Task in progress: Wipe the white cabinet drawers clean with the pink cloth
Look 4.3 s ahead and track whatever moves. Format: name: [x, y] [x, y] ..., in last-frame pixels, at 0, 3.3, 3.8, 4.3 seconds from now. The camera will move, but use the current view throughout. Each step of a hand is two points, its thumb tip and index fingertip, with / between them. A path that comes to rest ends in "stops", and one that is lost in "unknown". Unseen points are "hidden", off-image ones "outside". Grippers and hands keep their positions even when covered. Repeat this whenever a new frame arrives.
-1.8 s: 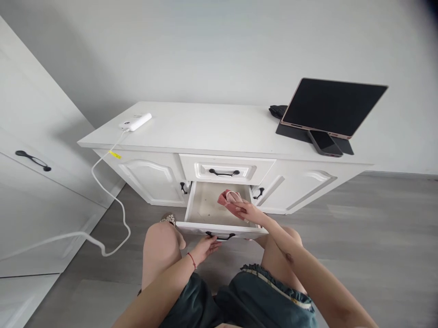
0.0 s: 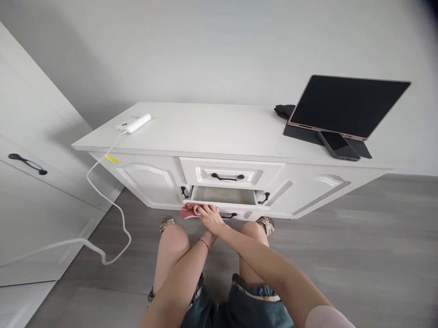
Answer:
pink cloth: hidden hidden [247, 220] [234, 249]
white drawer with black handle and speckled interior: [224, 210] [223, 210] [227, 210] [227, 201]
left hand: [212, 209]/[216, 206] [211, 217]/[209, 217] [219, 213]/[214, 217] [221, 205]/[216, 208]

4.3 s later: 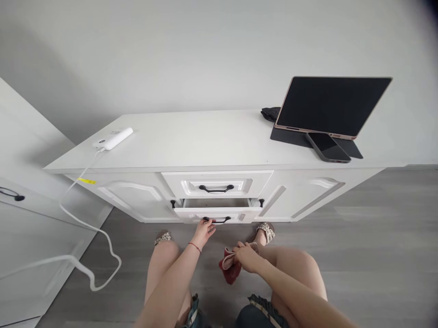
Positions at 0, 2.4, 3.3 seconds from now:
pink cloth: [230, 266] [279, 284] [276, 256]
left hand: [214, 217]/[208, 221] [171, 272]/[173, 271] [196, 239]/[196, 233]
right hand: [238, 259]/[236, 266] [287, 274]/[278, 278] [281, 247]/[273, 254]

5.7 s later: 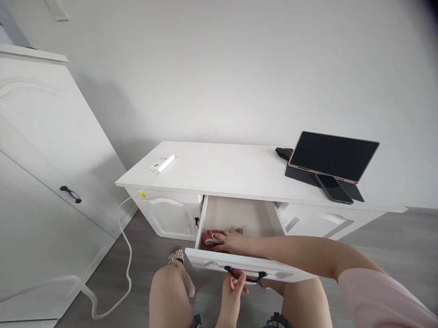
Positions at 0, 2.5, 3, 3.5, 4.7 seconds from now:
pink cloth: [212, 239] [236, 232] [240, 205] [245, 208] [259, 238]
left hand: [243, 272]/[242, 277] [243, 273]/[243, 278] [244, 272]/[244, 278] [244, 273]/[243, 278] [246, 273]/[243, 287]
right hand: [223, 257]/[212, 251] [251, 239]/[233, 236] [242, 205]/[240, 197] [252, 214]/[243, 204] [276, 245]/[257, 243]

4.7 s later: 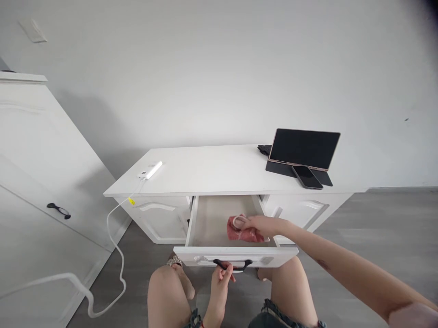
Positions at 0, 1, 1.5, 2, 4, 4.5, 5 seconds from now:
pink cloth: [242, 230] [231, 230] [229, 239] [228, 248] [211, 258] [197, 247] [224, 239]
white drawer with black handle: [233, 258] [232, 244] [231, 238] [233, 239] [234, 242] stops
left hand: [231, 263]/[230, 276] [231, 248]/[228, 261] [226, 235]/[225, 236] [230, 253]/[227, 250] [202, 288]/[202, 293] unknown
right hand: [257, 234]/[241, 235] [244, 248]/[231, 232] unknown

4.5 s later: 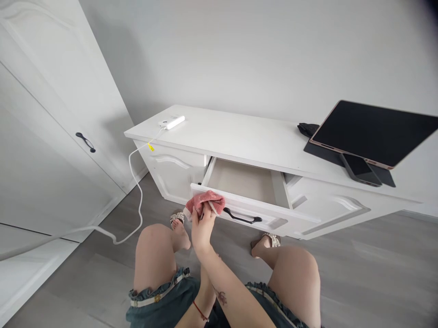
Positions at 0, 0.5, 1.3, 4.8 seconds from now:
pink cloth: [205, 203] [236, 204] [343, 230] hidden
white drawer with black handle: [245, 210] [245, 210] [244, 206] [245, 176]
right hand: [198, 209]/[202, 200] [232, 211]/[232, 203] [320, 231]/[328, 227] unknown

